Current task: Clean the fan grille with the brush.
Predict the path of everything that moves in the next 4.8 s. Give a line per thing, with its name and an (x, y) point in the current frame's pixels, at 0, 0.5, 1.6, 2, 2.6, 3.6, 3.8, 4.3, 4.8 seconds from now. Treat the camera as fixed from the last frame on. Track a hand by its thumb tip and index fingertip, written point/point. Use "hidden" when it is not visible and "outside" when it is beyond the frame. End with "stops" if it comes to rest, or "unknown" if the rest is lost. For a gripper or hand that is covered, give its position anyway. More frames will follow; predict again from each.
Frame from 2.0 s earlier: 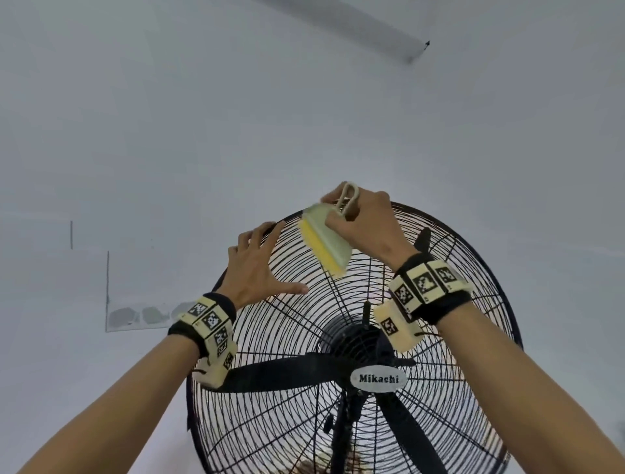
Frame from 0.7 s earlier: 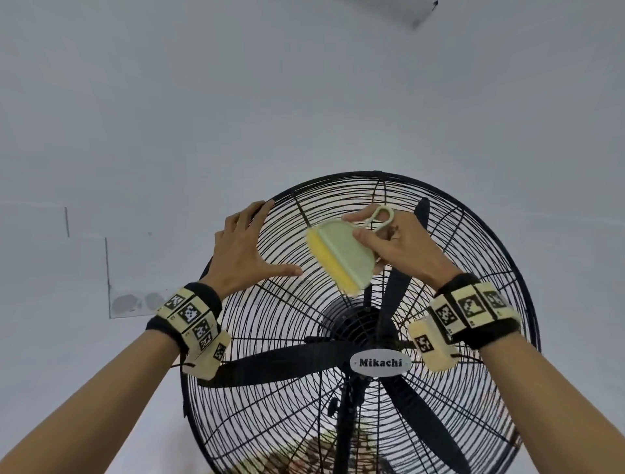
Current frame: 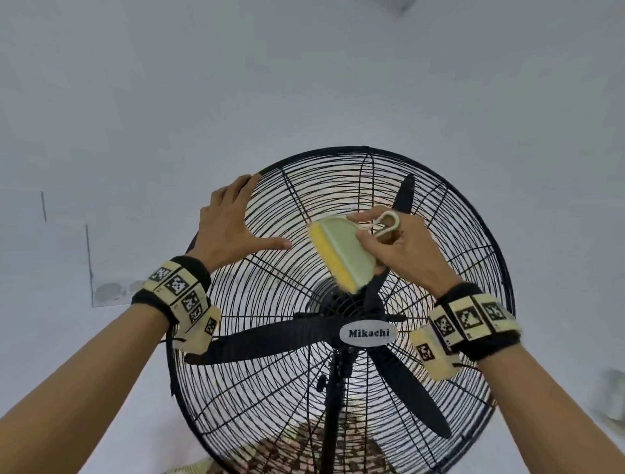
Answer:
pale green brush with yellow bristles: (345, 250) (351, 259) (371, 299) (374, 308) (366, 267) (195, 188) (220, 181) (183, 221) (255, 157)
left hand: (292, 242)/(257, 175) (292, 242)/(257, 177) (295, 243)/(258, 178) (293, 244)/(258, 178) (283, 248)/(243, 181) (241, 267)/(212, 230) (242, 265)/(212, 228) (236, 265)/(214, 232) (232, 267)/(212, 228)
right hand: (359, 235)/(352, 222) (364, 244)/(358, 228) (384, 301)/(376, 282) (387, 308)/(379, 288) (379, 259)/(383, 236) (214, 191)/(211, 184) (237, 192)/(228, 180) (206, 211)/(207, 208) (269, 168)/(265, 167)

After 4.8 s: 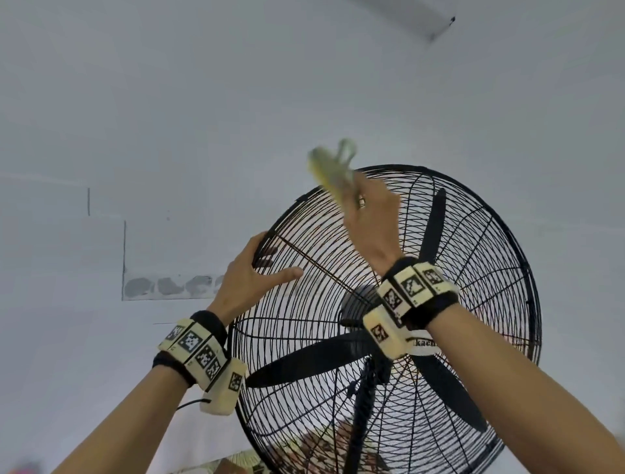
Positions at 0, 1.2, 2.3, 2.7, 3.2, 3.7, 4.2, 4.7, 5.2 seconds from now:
pale green brush with yellow bristles: (331, 172) (357, 186) (367, 216) (352, 233) (340, 269) (378, 254) (365, 284) (389, 276) (388, 308)
right hand: (345, 182)/(338, 181) (364, 204)/(365, 182) (371, 234)/(373, 216) (362, 251)/(361, 232) (365, 281)/(360, 261) (387, 274)/(385, 262) (383, 295)/(384, 282) (399, 293)/(396, 289) (405, 324)/(402, 306)

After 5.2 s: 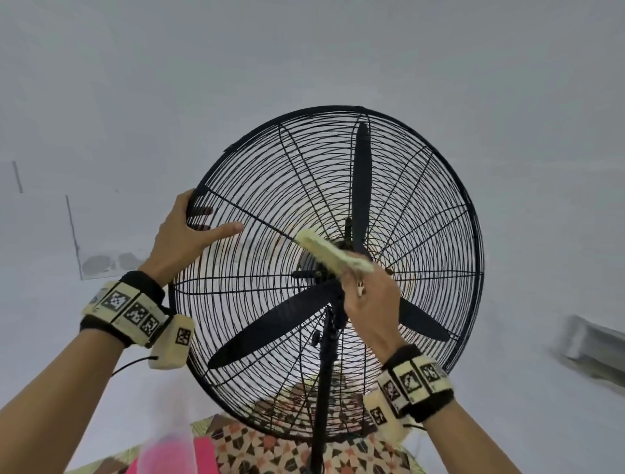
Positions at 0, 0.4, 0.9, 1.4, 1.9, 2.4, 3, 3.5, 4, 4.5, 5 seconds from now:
pale green brush with yellow bristles: (329, 254) (349, 247) (346, 269) (356, 264) (236, 174) (213, 167) (227, 179) (235, 186) (272, 220) (295, 235) (297, 236)
left hand: (239, 225)/(206, 188) (238, 225)/(207, 190) (238, 226)/(207, 190) (237, 226)/(207, 190) (233, 230)/(202, 197) (226, 250)/(198, 222) (226, 250)/(198, 225) (242, 240)/(186, 196) (245, 245)/(185, 196) (251, 249)/(181, 203) (249, 250)/(182, 205)
right hand: (345, 267)/(344, 251) (361, 260)/(360, 246) (357, 290)/(353, 273) (372, 280)/(369, 265) (246, 178)/(244, 140) (183, 130)/(200, 125) (196, 150)/(208, 145) (236, 169)/(239, 160) (252, 198)/(261, 193) (283, 214)/(293, 209) (295, 225)/(300, 219)

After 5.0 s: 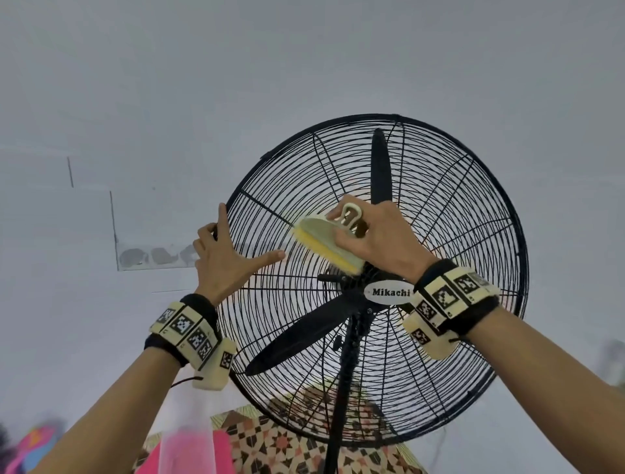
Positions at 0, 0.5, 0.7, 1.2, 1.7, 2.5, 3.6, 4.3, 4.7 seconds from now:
pale green brush with yellow bristles: (331, 240) (379, 273) (370, 273) (396, 278) (390, 289) (383, 294) (204, 249) (218, 210) (215, 191)
left hand: (284, 251)/(221, 205) (282, 251)/(219, 206) (281, 251)/(219, 206) (282, 252)/(220, 206) (281, 253)/(219, 207) (281, 256)/(219, 208) (189, 235)/(197, 236) (193, 224)/(206, 213) (197, 205)/(206, 192)
right hand: (330, 230)/(335, 224) (363, 255)/(372, 250) (369, 263)/(372, 258) (381, 261)/(390, 258) (380, 277)/(388, 273) (362, 273)/(374, 271) (278, 161)/(277, 152) (275, 161)/(272, 153) (269, 164)/(269, 154)

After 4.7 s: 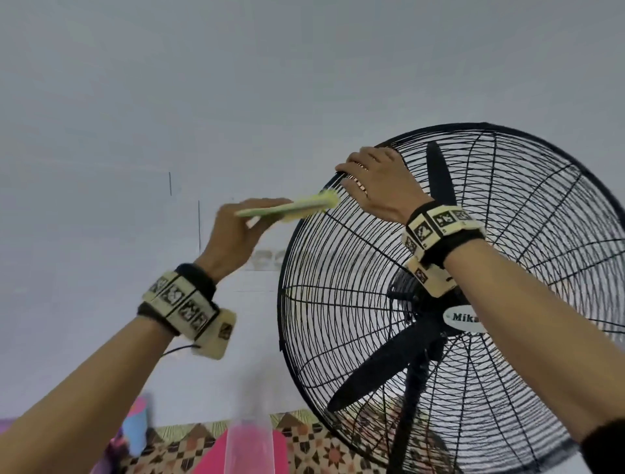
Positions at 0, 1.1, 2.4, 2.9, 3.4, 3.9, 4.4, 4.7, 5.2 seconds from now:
pale green brush with yellow bristles: (296, 206) (293, 253) (326, 277) (345, 269) (370, 275) (368, 299) (392, 294) (390, 306) (425, 288)
left hand: (279, 219)/(288, 207) (277, 245)/(288, 241) (320, 315)/(299, 276) (321, 315)/(298, 273) (318, 314)/(299, 275) (318, 315)/(300, 275) (332, 252)/(317, 237) (326, 254)/(311, 238) (328, 254)/(312, 235)
right hand: (346, 180)/(344, 169) (301, 264)/(298, 231) (359, 287)/(348, 270) (374, 286)/(366, 272) (402, 290)/(395, 276) (401, 313)/(391, 294) (425, 309)/(415, 291) (425, 320)/(413, 302) (454, 313)/(450, 291)

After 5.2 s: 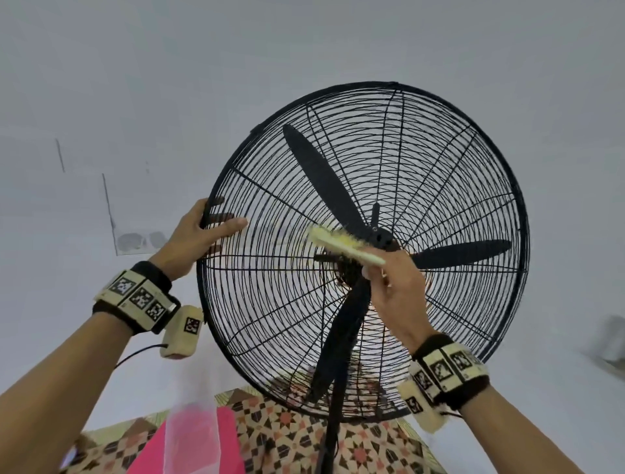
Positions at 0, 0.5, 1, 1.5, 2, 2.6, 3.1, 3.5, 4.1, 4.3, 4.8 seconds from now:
pale green brush with yellow bristles: (343, 245) (347, 252) (361, 262) (359, 262) (355, 267) (173, 238) (184, 249) (205, 257) (226, 256) (247, 253) (230, 285)
left hand: (244, 220)/(230, 201) (242, 219)/(230, 201) (244, 221)/(229, 200) (243, 221)/(230, 201) (241, 221)/(226, 204) (240, 295)/(220, 265) (240, 293)/(221, 271) stops
right hand: (370, 267)/(364, 246) (378, 266)/(374, 245) (388, 285)/(377, 264) (388, 277)/(383, 260) (377, 279)/(372, 269) (180, 232)/(188, 229) (182, 240)/(193, 240) (193, 245)/(206, 244) (237, 256)/(241, 246) (251, 255)/(241, 228) (228, 293)/(220, 277)

